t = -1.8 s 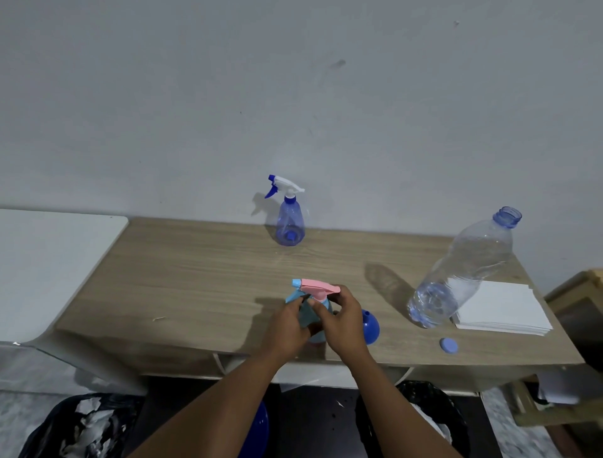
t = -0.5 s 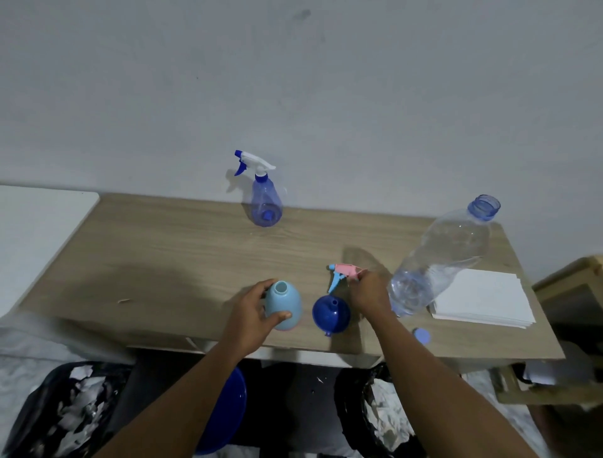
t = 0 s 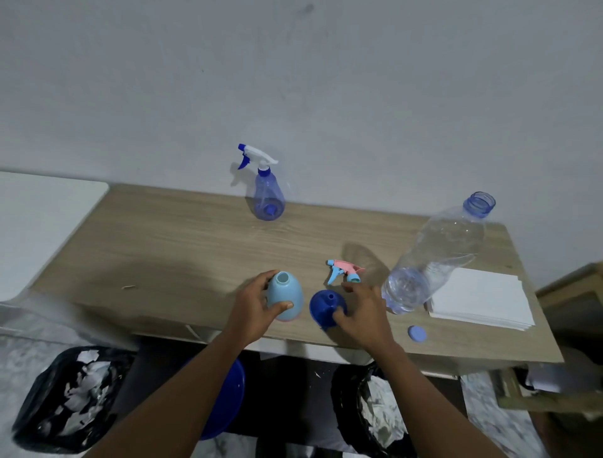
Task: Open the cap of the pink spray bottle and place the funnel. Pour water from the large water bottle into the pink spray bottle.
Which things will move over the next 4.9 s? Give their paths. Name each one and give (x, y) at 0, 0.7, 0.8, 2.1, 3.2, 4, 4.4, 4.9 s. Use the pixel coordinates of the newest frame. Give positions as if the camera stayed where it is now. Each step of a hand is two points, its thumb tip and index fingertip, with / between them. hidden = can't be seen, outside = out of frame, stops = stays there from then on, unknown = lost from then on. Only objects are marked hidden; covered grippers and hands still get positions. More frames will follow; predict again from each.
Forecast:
light blue spray bottle body with pink base: (285, 297) (300, 297) (304, 297) (308, 303) (325, 303) (323, 311) stops
blue funnel: (327, 308) (341, 292) (343, 288) (301, 267) (320, 268) stops
large clear water bottle: (438, 254) (438, 254) (438, 254) (438, 254) (428, 256) (433, 338) (446, 344) (451, 339)
left hand: (291, 305)/(279, 274) (306, 305)/(296, 274) (309, 305)/(300, 275) (318, 306)/(301, 281) (338, 300)/(309, 268) (336, 291)/(306, 255) (336, 291)/(309, 256) (336, 291)/(304, 254)
right hand: (335, 309)/(339, 289) (329, 305)/(341, 274) (331, 300)/(348, 274) (277, 279)/(300, 229) (419, 255)/(473, 227) (382, 302)/(383, 246) (385, 308)/(381, 250) (386, 306)/(379, 250)

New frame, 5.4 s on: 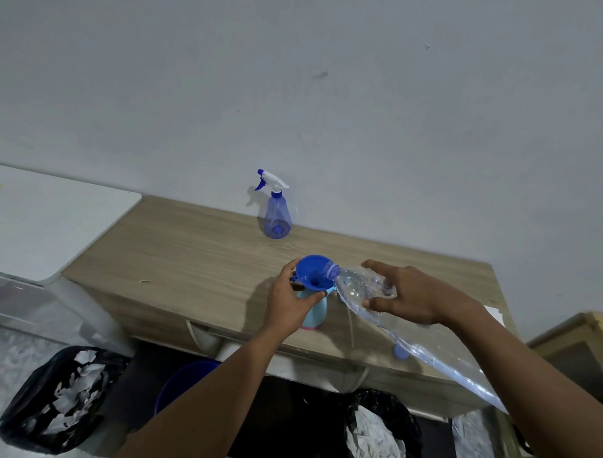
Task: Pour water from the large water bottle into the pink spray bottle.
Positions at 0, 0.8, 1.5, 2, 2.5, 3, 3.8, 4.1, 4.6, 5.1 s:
light blue spray bottle body with pink base: (314, 309) (314, 308) (316, 308) (315, 308) (313, 310) (307, 302) (287, 293) (289, 294) (300, 295) (300, 295)
blue funnel: (314, 272) (316, 273) (315, 274) (315, 274) (314, 274) (338, 256) (312, 320) (317, 317) (323, 324) (323, 324)
large clear water bottle: (416, 332) (409, 319) (402, 268) (408, 268) stops
left hand: (326, 293)/(302, 260) (326, 293)/(303, 262) (326, 295)/(303, 262) (325, 297)/(295, 261) (310, 302)/(306, 288) (310, 300)/(302, 281) (290, 290)/(281, 274) (290, 292)/(281, 275) (301, 293)/(292, 276) (301, 294)/(292, 276)
right hand: (363, 299)/(361, 257) (373, 285)/(380, 242) (393, 259)/(430, 234) (389, 279)/(425, 260) (302, 295)/(324, 245) (324, 264)/(360, 236) (309, 334)/(319, 308) (302, 329)/(324, 299) (380, 344)/(382, 342) (348, 290)/(341, 284)

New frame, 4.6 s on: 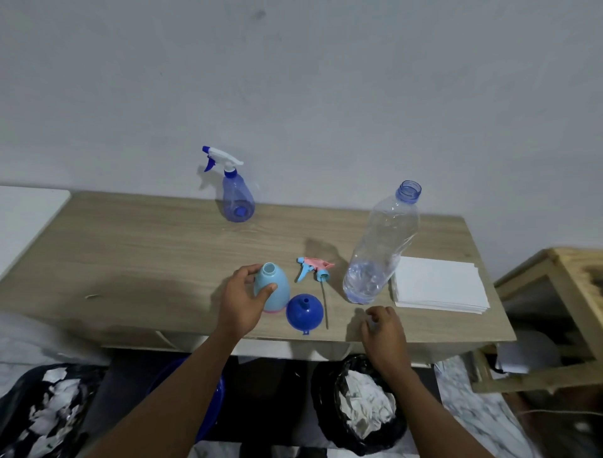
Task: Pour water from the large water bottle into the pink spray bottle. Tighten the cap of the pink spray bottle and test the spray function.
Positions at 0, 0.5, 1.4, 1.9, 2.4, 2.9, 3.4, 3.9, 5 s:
light blue spray bottle body with pink base: (272, 287) (272, 287) (270, 288) (248, 292) (244, 292) (244, 294) (244, 296) (239, 295) (237, 291)
pink trigger spray head: (316, 265) (310, 264) (295, 203) (270, 197) (250, 245) (249, 260) (254, 257) stops
left hand: (273, 285)/(260, 267) (273, 286)/(260, 267) (271, 287)/(264, 265) (249, 289)/(245, 266) (246, 289)/(242, 267) (242, 289)/(239, 263) (243, 292)/(244, 267) (242, 292)/(242, 273) (244, 285)/(238, 269)
right hand: (363, 321)/(364, 319) (324, 271)/(316, 264) (286, 226)/(302, 200) (248, 222)/(264, 203) (238, 264)/(244, 249) (241, 276)/(248, 254) (232, 278)/(241, 264) (224, 275)/(243, 264) (238, 274)/(239, 273)

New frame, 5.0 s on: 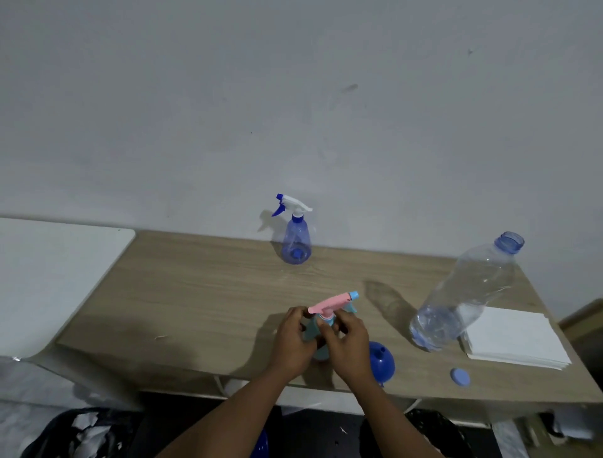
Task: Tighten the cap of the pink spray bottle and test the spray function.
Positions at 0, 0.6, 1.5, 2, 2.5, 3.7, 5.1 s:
light blue spray bottle body with pink base: (318, 338) (317, 337) (317, 334) (323, 337) (384, 409) (346, 262) (331, 244)
pink trigger spray head: (333, 304) (332, 304) (332, 302) (355, 300) (363, 330) (349, 232) (334, 213)
left hand: (326, 332)/(318, 315) (328, 334)/(318, 315) (325, 337)/(317, 309) (297, 371)/(262, 334) (299, 375)/(263, 335) (312, 366)/(267, 317) (316, 362)/(282, 325)
right hand: (321, 320)/(322, 319) (318, 316)/(327, 316) (320, 317)/(325, 314) (338, 302)/(347, 288) (355, 317)/(344, 331) (349, 241)/(352, 242) (395, 350)/(396, 339)

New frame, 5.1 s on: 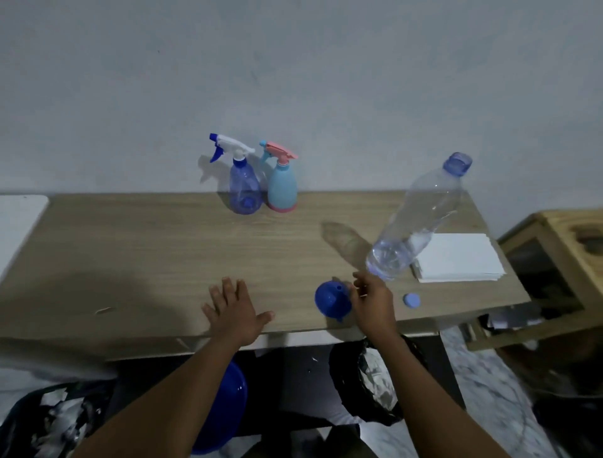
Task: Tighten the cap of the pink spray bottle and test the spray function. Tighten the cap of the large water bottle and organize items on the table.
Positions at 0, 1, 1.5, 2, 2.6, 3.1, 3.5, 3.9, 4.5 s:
large clear water bottle: (419, 217) (444, 226) (445, 228) (443, 228) (444, 230) (446, 234) (444, 234) (444, 233) (428, 225)
blue bottle cap: (412, 300) (424, 295) (508, 156) (491, 167) (497, 170) (492, 169) (491, 169) (485, 170) (458, 168)
left hand: (276, 309)/(238, 279) (464, 220)/(414, 172) (459, 216)/(422, 177) (452, 218)/(419, 177) (449, 221)/(422, 178) (456, 219)/(416, 181) (452, 220)/(413, 182) (453, 219)/(412, 181) (381, 302)/(330, 277)
right hand: (352, 286)/(353, 276) (413, 295)/(409, 295) (482, 161)/(472, 139) (469, 163)/(446, 154) (465, 173)/(451, 159) (445, 169)/(467, 164) (444, 172)/(446, 164) (447, 170)/(447, 159) (404, 282)/(419, 237)

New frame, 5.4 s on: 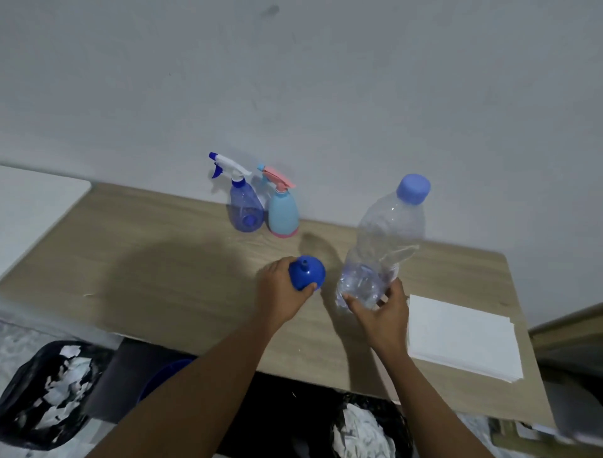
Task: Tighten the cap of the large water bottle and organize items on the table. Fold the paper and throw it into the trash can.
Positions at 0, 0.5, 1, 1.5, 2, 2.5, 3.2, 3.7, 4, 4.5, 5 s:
blue funnel: (307, 273) (316, 241) (316, 234) stops
large clear water bottle: (382, 247) (362, 196) (362, 188) (355, 185) stops
blue bottle cap: (413, 188) (379, 143) (376, 135) (371, 125) (371, 125) (371, 125) (371, 125) (371, 125) (371, 125) (371, 125) hidden
white paper sheet: (464, 337) (464, 337) (464, 337) (464, 337) (464, 337) (461, 336) (446, 302) (276, 301) (220, 270) (206, 253) (212, 256)
left hand: (314, 288)/(296, 265) (319, 249)/(309, 231) (317, 241)/(307, 228) (319, 241)/(309, 233) (422, 298)/(417, 280) (415, 307)/(414, 308) (392, 274)/(385, 278) (239, 298)/(241, 284) (187, 275)/(191, 252) (191, 257)/(196, 241) (202, 256)/(202, 236)
right hand: (347, 296)/(375, 275) (334, 246)/(349, 230) (333, 239)/(362, 223) (341, 237)/(380, 218) (460, 330)/(465, 310) (461, 335)/(465, 309) (489, 297)/(506, 290) (313, 313)/(312, 288) (251, 287)/(258, 258) (222, 255)/(231, 237) (217, 255)/(233, 236)

